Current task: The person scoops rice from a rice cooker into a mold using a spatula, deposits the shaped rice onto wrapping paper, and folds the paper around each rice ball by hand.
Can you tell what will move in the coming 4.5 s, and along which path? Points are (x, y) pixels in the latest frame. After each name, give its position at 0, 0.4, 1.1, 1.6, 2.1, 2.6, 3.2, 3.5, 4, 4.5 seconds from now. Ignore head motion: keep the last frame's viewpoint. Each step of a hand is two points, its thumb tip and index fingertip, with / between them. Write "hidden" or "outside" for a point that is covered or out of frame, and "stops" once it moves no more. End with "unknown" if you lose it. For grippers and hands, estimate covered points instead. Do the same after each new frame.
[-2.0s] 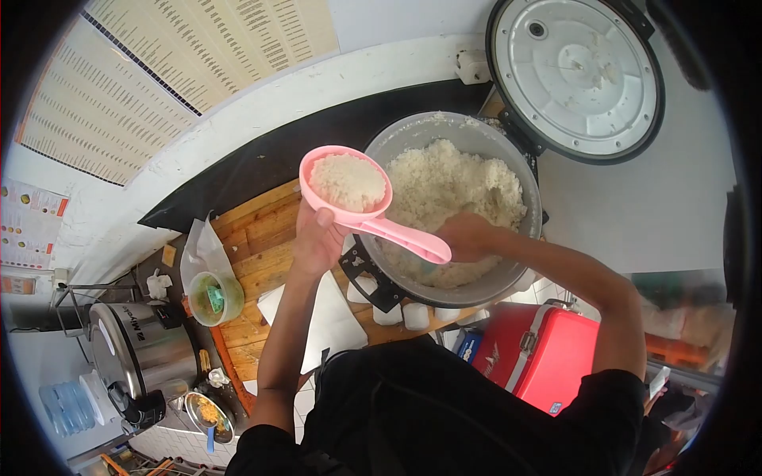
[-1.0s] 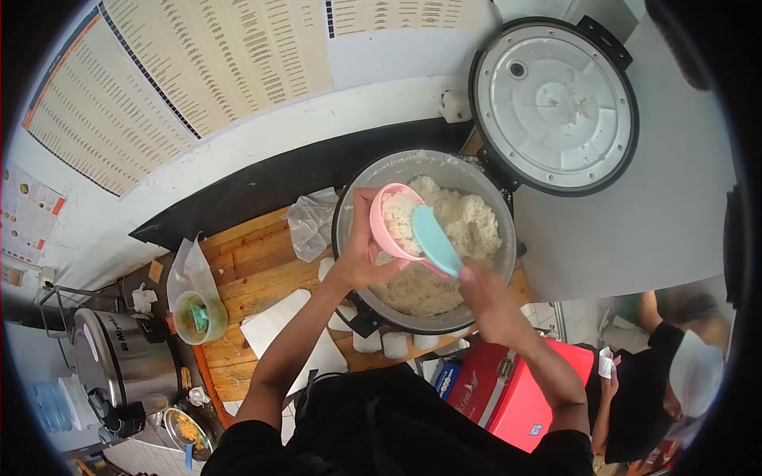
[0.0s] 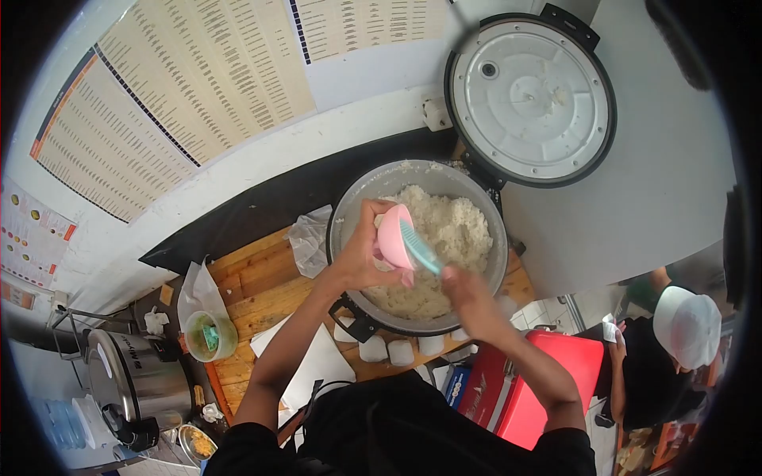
pink rice mold with handle: (394, 239) (406, 246) (400, 232) (370, 283) (330, 357) (304, 355) (303, 355) (294, 307) (298, 280) (298, 280)
teal rice spatula: (421, 250) (431, 230) (420, 227) (398, 262) (405, 263) stops
molded white rice ball: hidden hidden hidden hidden (330, 352) (317, 352) (307, 352) stops
left hand: (409, 270)/(395, 207) (402, 227)/(404, 211) (431, 253)/(388, 207) (316, 305)/(357, 247) (268, 400)/(279, 356) (292, 415)/(284, 397) (293, 405)/(293, 400) (278, 399)/(281, 394) (267, 393)/(272, 389) (301, 378)/(301, 376)
right hand: (449, 267)/(444, 283) (453, 255)/(459, 251) (448, 261)/(446, 261) (402, 313)/(407, 295) (326, 376)/(328, 374) (309, 366)/(309, 356) (308, 360)/(305, 352) (298, 328)/(301, 311) (320, 363)/(316, 360) (316, 367)/(307, 358)

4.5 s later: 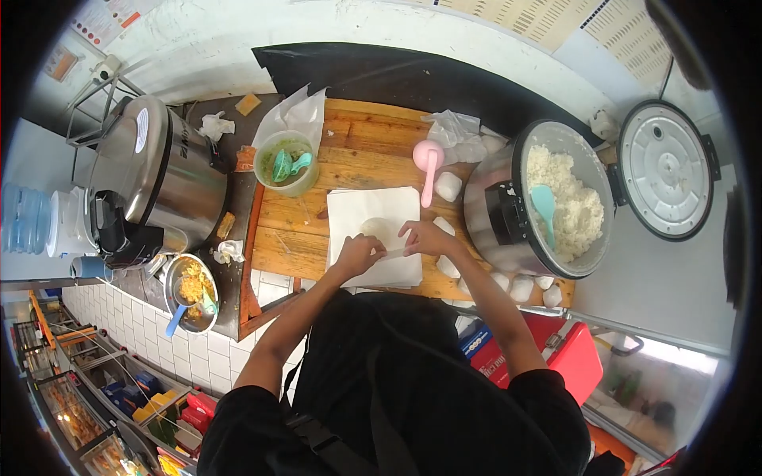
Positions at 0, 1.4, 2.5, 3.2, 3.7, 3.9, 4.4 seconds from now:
left hand: (384, 254)/(381, 254) (394, 258)/(391, 256) (337, 243)/(339, 252) (339, 213)/(345, 187) (367, 236)/(368, 234) (364, 245)/(372, 239) (357, 236)/(353, 224)
right hand: (409, 250)/(404, 237) (415, 257)/(411, 239) (386, 250)/(380, 228) (378, 265)/(372, 235) (386, 242)/(379, 224) (397, 232)/(395, 228) (392, 222)/(391, 216)

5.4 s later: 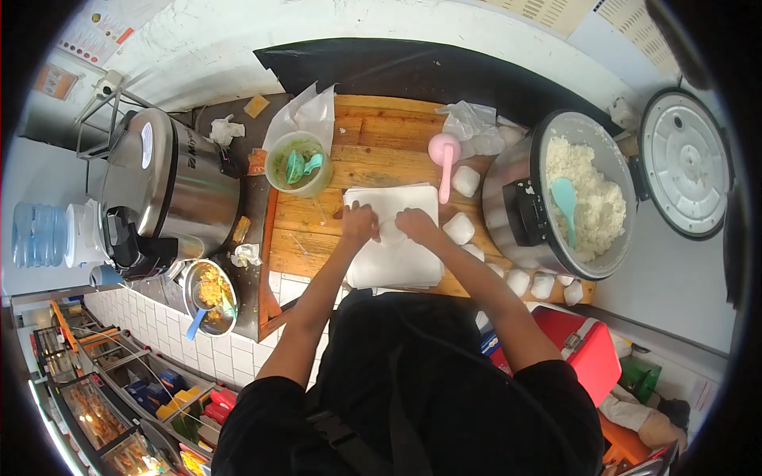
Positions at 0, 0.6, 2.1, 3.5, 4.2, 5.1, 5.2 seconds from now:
pink rice mold with handle: (444, 155) (444, 155) (449, 151) (442, 127) (443, 92) (613, 179) (619, 183)
teal rice spatula: (564, 201) (564, 201) (565, 198) (596, 207) (533, 189) (612, 196) (605, 200)
white wrapping paper sheet: (388, 230) (447, 248) hidden hidden hidden hidden hidden
left hand: (372, 234)/(372, 221) (443, 248)/(449, 239) (456, 159)/(430, 150) (435, 125)/(433, 114) (447, 90)/(437, 85) (616, 159)/(604, 159) (622, 167)/(609, 165)
right hand: (403, 228)/(408, 227) (454, 224)/(437, 230) (589, 207)/(595, 208) (617, 213)/(619, 218) (564, 193)/(569, 194) (640, 217)/(641, 217) (638, 225)/(642, 225)

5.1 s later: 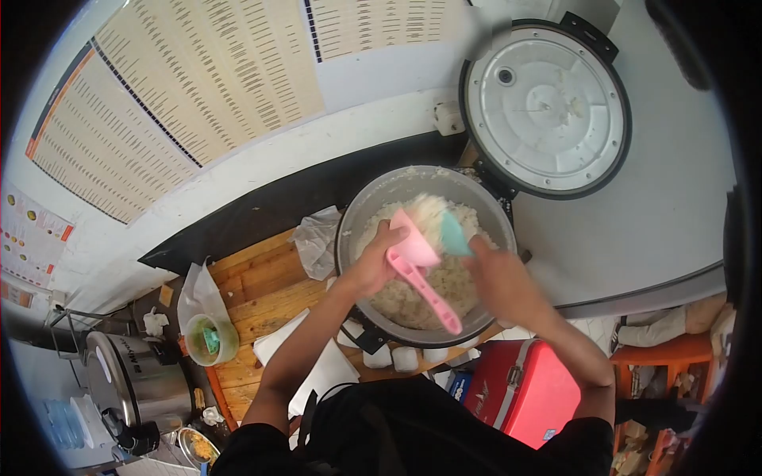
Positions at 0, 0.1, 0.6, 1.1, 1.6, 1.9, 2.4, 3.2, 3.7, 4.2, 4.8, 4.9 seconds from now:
pink rice mold with handle: (412, 248) (423, 245) (365, 226) (333, 240) (406, 237) (399, 234) (395, 233) (394, 236) (370, 246) (330, 313) (309, 357) (306, 358)
teal rice spatula: (455, 237) (447, 248) (426, 281) (448, 285) (465, 222) (422, 252) (433, 233) (421, 220) (392, 230) (433, 224) (416, 265) (416, 265)
molded white rice ball: (427, 218) (417, 218) (366, 218) (334, 233) (414, 229) (407, 222) (404, 234) hidden hidden (298, 333) (291, 356) (290, 359)
left hand: (400, 226)/(405, 222) (416, 226)/(414, 224) (340, 236)/(347, 201) (310, 255)/(318, 205) (413, 260)/(392, 216) (415, 284)/(395, 216) (407, 277)/(391, 207) (393, 258)/(381, 207) (386, 279)/(322, 263) (258, 388)/(263, 327) (301, 410)/(287, 388) (298, 409)/(283, 387)
right hand: (468, 264)/(473, 260) (471, 274)/(479, 268) (436, 292)/(443, 288) (462, 285)/(467, 292) (494, 282)/(502, 280) (456, 296)/(455, 308) (467, 281)/(464, 305) (457, 263)/(462, 268) (414, 301)/(410, 291) (359, 342)/(366, 320) (301, 369)/(306, 363) (295, 374)/(300, 366)

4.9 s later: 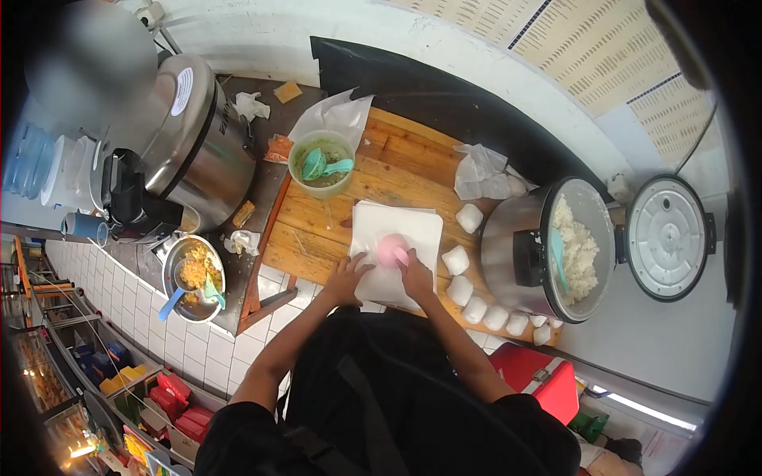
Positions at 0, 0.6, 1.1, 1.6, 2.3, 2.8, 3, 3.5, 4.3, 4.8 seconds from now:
pink rice mold with handle: (393, 251) (478, 191) stops
white wrapping paper sheet: (395, 251) (394, 249) (393, 245) (392, 246) (394, 245) (392, 247) (389, 249) (390, 250) (391, 250) (431, 272)
molded white rice ball: (455, 245) (399, 251) hidden hidden hidden hidden hidden hidden hidden hidden
left hand: (363, 295)/(373, 264) (370, 275)/(368, 270) (365, 258)/(357, 258) (362, 262)/(360, 265) (391, 229)/(386, 225) (384, 266)/(387, 265) (377, 259)/(375, 259) (375, 255)/(375, 249) (383, 253)/(393, 238) (442, 267)/(453, 264)
right hand: (400, 259)/(408, 255) (424, 290)/(422, 271) (433, 245)/(432, 244) (399, 279)/(397, 251) (394, 280)/(397, 250) (415, 254)/(414, 252) (415, 248)/(414, 246) (414, 246)/(413, 242) (412, 248)/(413, 245) (452, 252)/(441, 253)

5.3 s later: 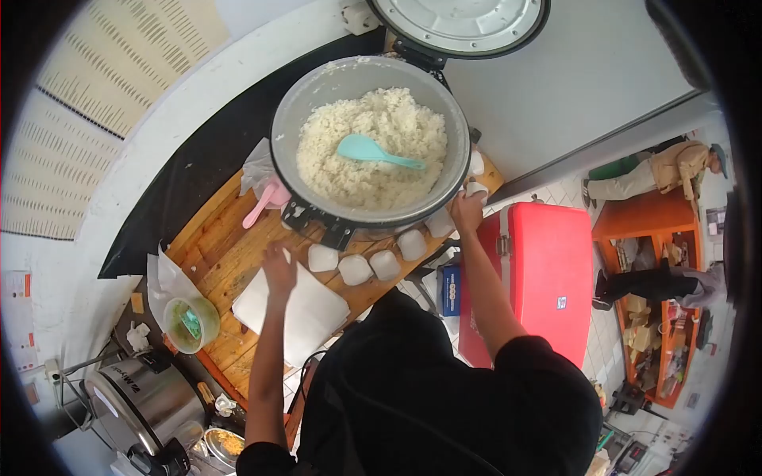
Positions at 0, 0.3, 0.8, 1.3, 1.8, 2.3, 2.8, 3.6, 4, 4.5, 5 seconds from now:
pink rice mold with handle: (272, 196) (257, 209) (269, 195) (217, 223) (209, 215) (334, 103) (238, 139) (331, 108) (332, 107) (328, 89) (328, 89)
teal rice spatula: (368, 150) (368, 150) (364, 150) (382, 157) (377, 187) (373, 119) (368, 119) (361, 118) (357, 143) (356, 113) (359, 101)
white wrapping paper sheet: (475, 192) (478, 192) hidden hidden hidden hidden (485, 121) stops
molded white rice ball: hidden hidden hidden hidden (353, 193) (307, 170) (238, 138) (335, 97) (335, 90) stops
left hand: (295, 253)/(285, 243) (278, 216)/(261, 211) (268, 201)/(261, 187) (236, 227)/(211, 218) (230, 237)/(207, 211) (365, 117)/(321, 82) (263, 165)/(221, 125) (359, 116)/(317, 92) (361, 131)/(319, 80) (360, 110)/(315, 64) (366, 108)/(311, 64)
right hand: (464, 190)/(479, 195) (472, 183)/(484, 204) (407, 144)/(395, 118) (398, 148)/(390, 143) (374, 164)/(385, 160) (403, 110)/(413, 105) (352, 173)/(358, 168) (405, 112)/(414, 107) (403, 124)/(402, 139) (406, 86)/(414, 118) (402, 84)/(410, 110)

